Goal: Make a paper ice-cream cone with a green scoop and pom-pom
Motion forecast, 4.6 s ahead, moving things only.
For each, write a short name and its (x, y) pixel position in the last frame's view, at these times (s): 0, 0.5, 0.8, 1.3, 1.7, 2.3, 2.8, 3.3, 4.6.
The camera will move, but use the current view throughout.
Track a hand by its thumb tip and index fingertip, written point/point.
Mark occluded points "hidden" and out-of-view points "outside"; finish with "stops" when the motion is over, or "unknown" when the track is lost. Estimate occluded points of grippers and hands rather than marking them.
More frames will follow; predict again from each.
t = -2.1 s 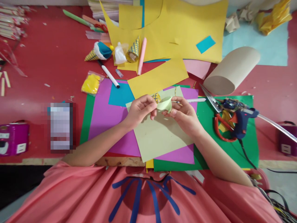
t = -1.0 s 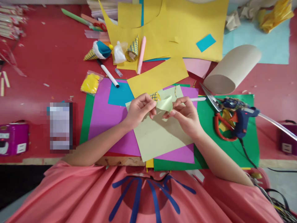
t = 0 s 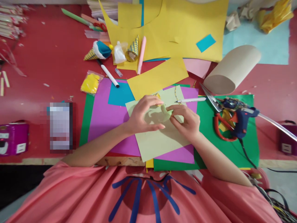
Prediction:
left hand: (166, 128)/(163, 106) (164, 121)/(163, 114) (163, 120)/(163, 118) (163, 117)/(166, 116) (163, 117)/(164, 118) (163, 123)/(167, 115) (162, 120)/(163, 117) (164, 122)/(165, 118) (158, 111)/(159, 111)
right hand: (169, 117)/(168, 116) (168, 118)/(170, 116) (169, 118)/(167, 117) (169, 117)/(166, 117) (167, 117)/(164, 115) (168, 119)/(167, 117) (168, 116)/(167, 114) (168, 116)/(172, 113) (167, 121)/(165, 123)

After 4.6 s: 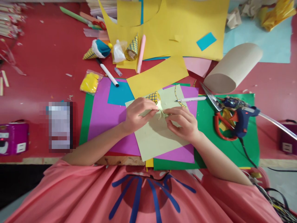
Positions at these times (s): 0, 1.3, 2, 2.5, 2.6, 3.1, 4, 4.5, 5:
light green pleated paper scoop: (161, 111) (162, 124) (163, 123) (162, 122) (163, 121) (163, 120) (162, 121) (162, 122) (165, 112)
left hand: (158, 110)/(158, 110) (161, 117)/(159, 118) (161, 116)/(159, 118) (162, 116)/(160, 119) (162, 117)/(160, 119) (160, 113)/(161, 114) (161, 114)/(162, 115) (161, 115)/(162, 115) (163, 120)/(162, 116)
right hand: (167, 121)/(165, 122) (165, 117)/(164, 118) (164, 122)/(163, 117) (164, 118)/(164, 119) (165, 117)/(165, 120) (171, 117)/(165, 115) (170, 118)/(166, 118) stops

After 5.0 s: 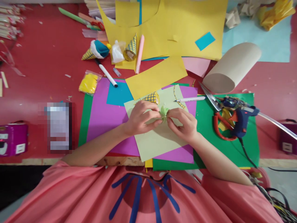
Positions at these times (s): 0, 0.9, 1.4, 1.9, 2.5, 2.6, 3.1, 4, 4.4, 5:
light green pleated paper scoop: (164, 112) (165, 114) (163, 114) (164, 115) (163, 116) (163, 117) (161, 124) (164, 112) (161, 112) (161, 110)
left hand: (162, 120)/(160, 117) (163, 119)/(163, 116) (162, 118)/(162, 116) (164, 119)/(162, 114) (163, 119)/(160, 118) (162, 119)/(161, 119) (162, 119)/(161, 121) (157, 113)/(168, 98) (157, 112)/(166, 99) (156, 110)/(162, 96)
right hand: (168, 119)/(164, 119) (165, 118)/(164, 118) (166, 118)/(165, 120) (166, 119)/(165, 122) (165, 120)/(164, 121) (165, 121)/(163, 121) (165, 121)/(162, 122) (172, 116)/(169, 117) (168, 116)/(167, 115) (170, 117)/(170, 111)

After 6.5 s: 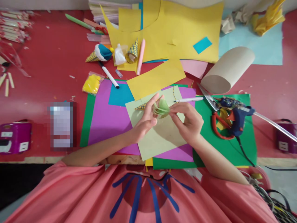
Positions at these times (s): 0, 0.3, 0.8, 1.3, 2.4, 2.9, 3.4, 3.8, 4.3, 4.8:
light green pleated paper scoop: (161, 108) (167, 111) (163, 111) stops
yellow crosshatched paper cone with stuffing: (142, 107) (142, 107) (148, 100) (151, 104) (151, 103) (152, 104) (151, 106) (151, 105) (150, 105) (149, 102)
blue hot glue gun: (238, 111) (238, 111) (238, 111) (237, 110) (185, 98) (184, 101) (184, 102) (182, 104) (184, 105) (187, 105)
left hand: (158, 118)/(159, 94) (152, 104)/(153, 88) (150, 106)/(149, 99) (156, 114)/(152, 100) (152, 112)/(153, 103) (153, 113)/(155, 103) (153, 114)/(156, 104) (151, 114)/(155, 106) (152, 114)/(154, 105) (150, 110)/(150, 101)
right hand: (171, 114)/(170, 113) (175, 111)/(174, 111) (238, 117)/(237, 117) (229, 121)/(236, 122) (175, 106)/(179, 111) (173, 108)/(178, 112) (172, 110)/(178, 115) (172, 114)/(175, 114) (172, 116)/(177, 117) (176, 115)/(178, 114)

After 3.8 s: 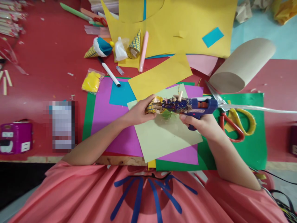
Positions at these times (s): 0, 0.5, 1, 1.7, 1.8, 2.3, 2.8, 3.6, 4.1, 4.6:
yellow crosshatched paper cone with stuffing: (154, 105) (154, 105) (153, 102) (153, 101) (153, 101) (155, 103) (156, 106) (151, 99) (150, 99) (150, 101)
blue hot glue gun: (192, 107) (194, 108) (197, 108) (200, 104) (200, 104) (200, 105) (195, 109) (195, 107) (194, 109) (192, 110)
left hand: (155, 115)/(159, 105) (155, 115)/(157, 104) (153, 110)/(153, 100) (153, 107)/(152, 95) (152, 108)/(153, 96) (152, 109)/(156, 98) (152, 112)/(158, 100) (148, 104)/(151, 93) (150, 102)/(151, 94) (151, 102)/(151, 96)
right hand: (177, 115)/(180, 115) (178, 118)/(183, 118) (183, 117)/(183, 116) (185, 112)/(187, 111) (185, 112)/(188, 112) (184, 111)/(187, 115) (179, 115)/(182, 117) (183, 113)/(188, 117) (183, 117)/(187, 120) (182, 117)/(187, 121)

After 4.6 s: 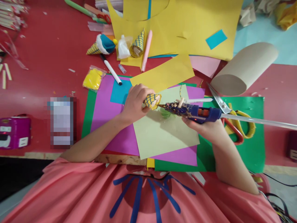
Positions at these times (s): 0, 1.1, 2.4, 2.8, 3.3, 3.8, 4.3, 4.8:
light green pleated paper scoop: (166, 113) (166, 113) (166, 113) (166, 113) (164, 109) (170, 109) (185, 111) (186, 112)
blue hot glue gun: (194, 111) (192, 114) (230, 116) stops
right hand: (183, 118)/(188, 122) (180, 122)/(182, 123) (217, 120)/(215, 113) (169, 119)/(164, 109) (157, 118)/(165, 101) (162, 110)/(160, 101) (185, 97)/(185, 106) (196, 88)/(187, 103)

